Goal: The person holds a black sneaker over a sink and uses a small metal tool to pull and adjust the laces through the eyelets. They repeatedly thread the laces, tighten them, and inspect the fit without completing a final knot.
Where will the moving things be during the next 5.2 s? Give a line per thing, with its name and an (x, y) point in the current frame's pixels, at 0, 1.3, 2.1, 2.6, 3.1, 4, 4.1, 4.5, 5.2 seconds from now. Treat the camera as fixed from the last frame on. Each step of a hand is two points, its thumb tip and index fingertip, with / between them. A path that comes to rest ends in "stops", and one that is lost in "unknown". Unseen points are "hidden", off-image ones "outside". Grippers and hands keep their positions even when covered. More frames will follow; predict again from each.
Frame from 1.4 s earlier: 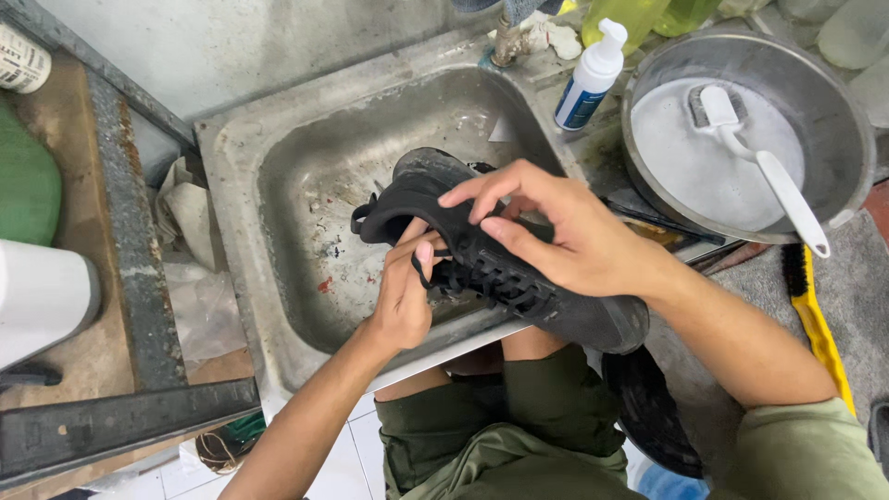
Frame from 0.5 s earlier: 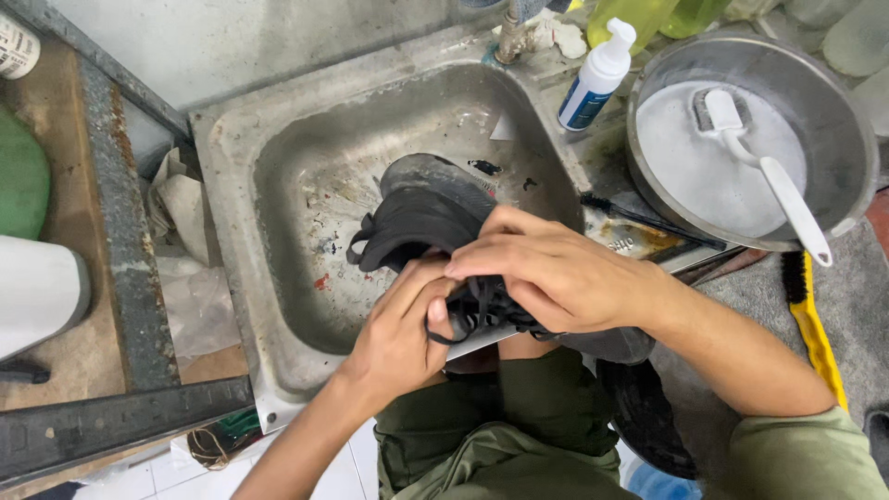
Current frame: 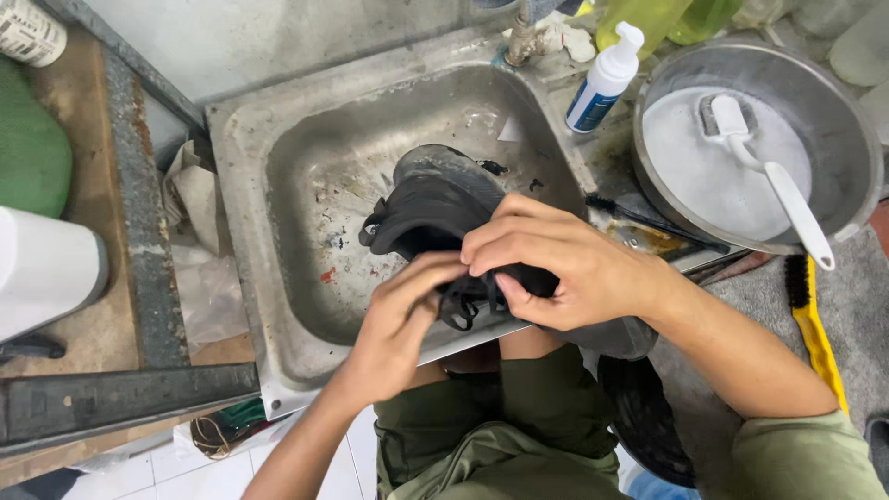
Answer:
black sneaker: (503, 256) (494, 268) (493, 264) (495, 262) (492, 262) (488, 261) (488, 260) (492, 260) (483, 262)
left hand: (440, 290)/(473, 272) (450, 300)/(462, 290) (452, 283)/(459, 291) (464, 294)/(469, 284) (464, 288)/(460, 299) (465, 282)/(462, 285) (465, 282)/(467, 281) (468, 287)/(470, 283) (473, 280)/(467, 287)
right hand: (493, 287)/(470, 269) (469, 292)/(447, 289) (477, 284)/(476, 279) (477, 279)/(468, 274) (475, 278)/(468, 275) (481, 270)/(478, 268) (486, 271)/(477, 266) (499, 273)/(475, 275) (474, 282)/(471, 267)

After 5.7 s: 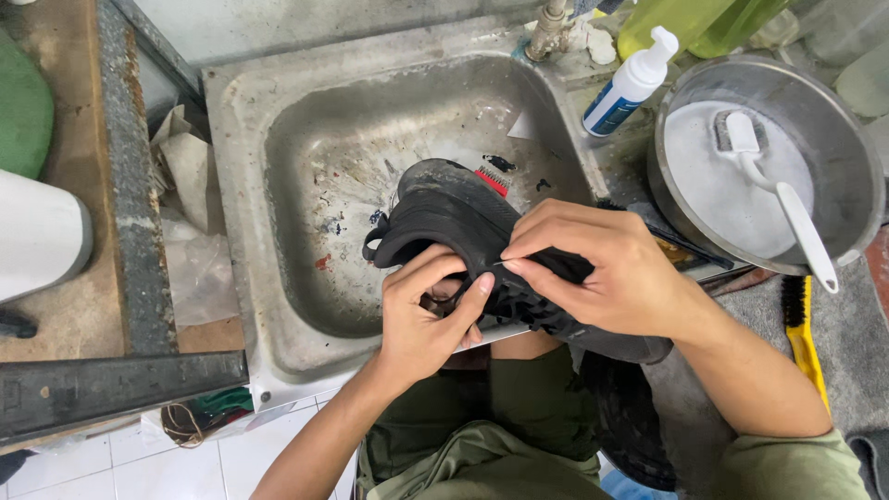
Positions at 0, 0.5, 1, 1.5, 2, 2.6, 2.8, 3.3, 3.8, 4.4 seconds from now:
left hand: (487, 277)/(482, 287) (488, 276)/(472, 290) (487, 274)/(473, 291) (489, 272)/(465, 295) (469, 283)/(453, 305) (468, 283)/(445, 303) (465, 280)/(449, 260) (490, 271)/(497, 263) (485, 271)/(494, 263) (481, 275)/(494, 270)
right hand: (510, 267)/(507, 260) (512, 254)/(513, 260) (508, 255)/(505, 255) (502, 276)/(492, 253) (503, 265)/(489, 251) (502, 265)/(489, 258) (513, 255)/(507, 251) (513, 250)/(506, 251) (507, 253)/(506, 241) (511, 270)/(496, 260)

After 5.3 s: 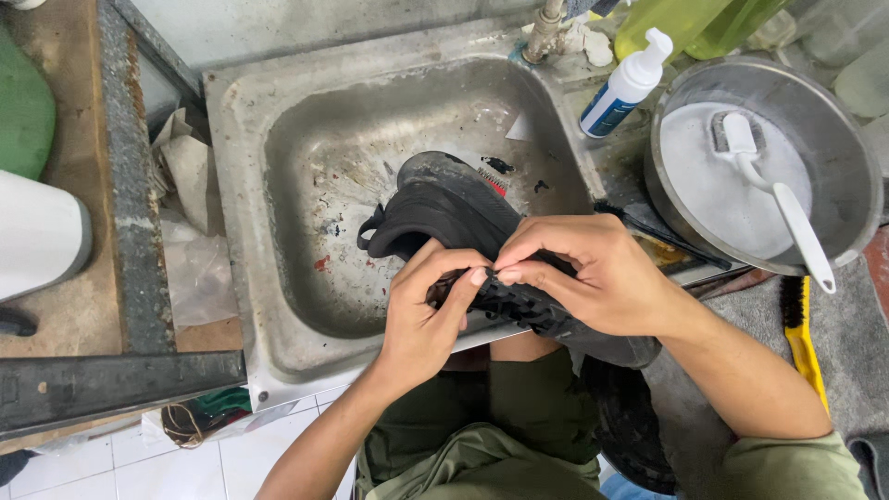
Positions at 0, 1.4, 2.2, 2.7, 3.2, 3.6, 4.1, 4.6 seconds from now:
left hand: (473, 269)/(487, 265) (465, 294)/(486, 295) (484, 293)/(493, 275) (474, 276)/(479, 264) (472, 284)/(481, 276) (475, 288)/(488, 277) (485, 277)/(491, 271) (480, 288)/(480, 274)
right hand: (508, 260)/(495, 275) (498, 281)/(492, 298) (507, 281)/(500, 290) (505, 279)/(502, 260) (501, 284)/(496, 270) (501, 285)/(499, 277) (512, 275)/(508, 266) (501, 282)/(500, 272)

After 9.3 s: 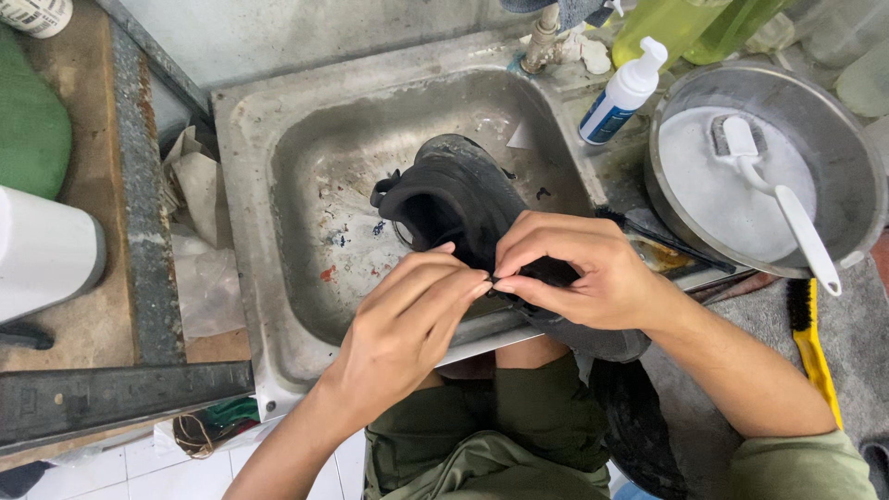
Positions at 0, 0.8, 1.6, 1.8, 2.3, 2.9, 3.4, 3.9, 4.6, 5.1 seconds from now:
left hand: (477, 294)/(478, 280) (467, 281)/(476, 275) (488, 284)/(490, 271) (483, 279)/(484, 266) (475, 259)/(482, 252) (478, 254)/(473, 237) (497, 266)/(502, 229) (503, 275)/(497, 245) (487, 266)/(492, 260) (487, 263)/(492, 261)
right hand: (498, 285)/(501, 280) (502, 275)/(496, 270) (502, 284)/(499, 274) (498, 286)/(502, 267) (505, 259)/(497, 254) (507, 248)/(493, 245) (504, 255)/(504, 242) (507, 260)/(503, 254) (512, 257)/(496, 276) (514, 255)/(505, 271)

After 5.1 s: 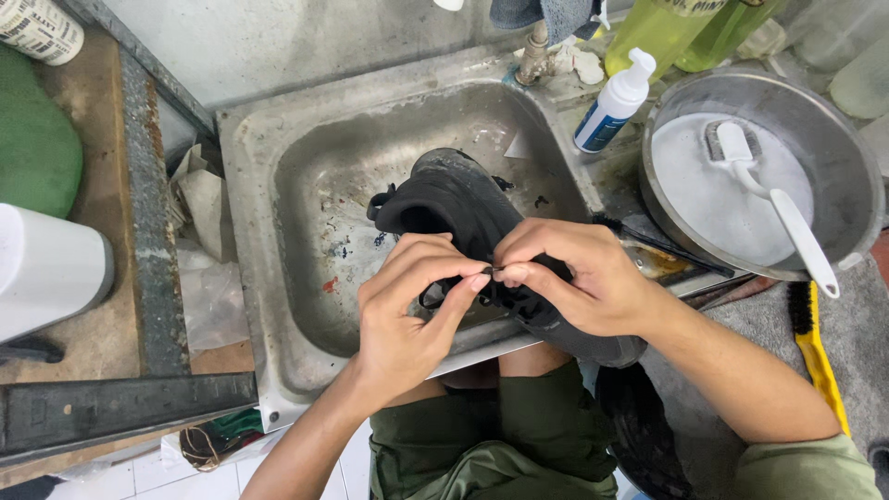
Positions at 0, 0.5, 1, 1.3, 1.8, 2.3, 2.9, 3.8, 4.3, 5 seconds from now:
black sneaker: (504, 258) (501, 261) (506, 258) (506, 260) (513, 259) (516, 258) (512, 261) (525, 254) (520, 251) (519, 249)
left hand: (479, 272)/(483, 270) (482, 278)/(483, 275) (482, 270)/(481, 271) (482, 275)/(480, 275) (478, 275)/(483, 272) (484, 274)/(499, 268) (494, 301)/(501, 288) (482, 252)/(487, 243) (486, 253)/(488, 246) (488, 257)/(496, 253)
right hand: (505, 263)/(497, 278) (502, 273)/(497, 291) (502, 270)/(495, 280) (498, 273)/(491, 286) (505, 261)/(491, 283) (506, 254)/(505, 289) (518, 268)/(524, 303) (508, 248)/(492, 239) (501, 256)/(499, 248) (505, 252)/(506, 257)

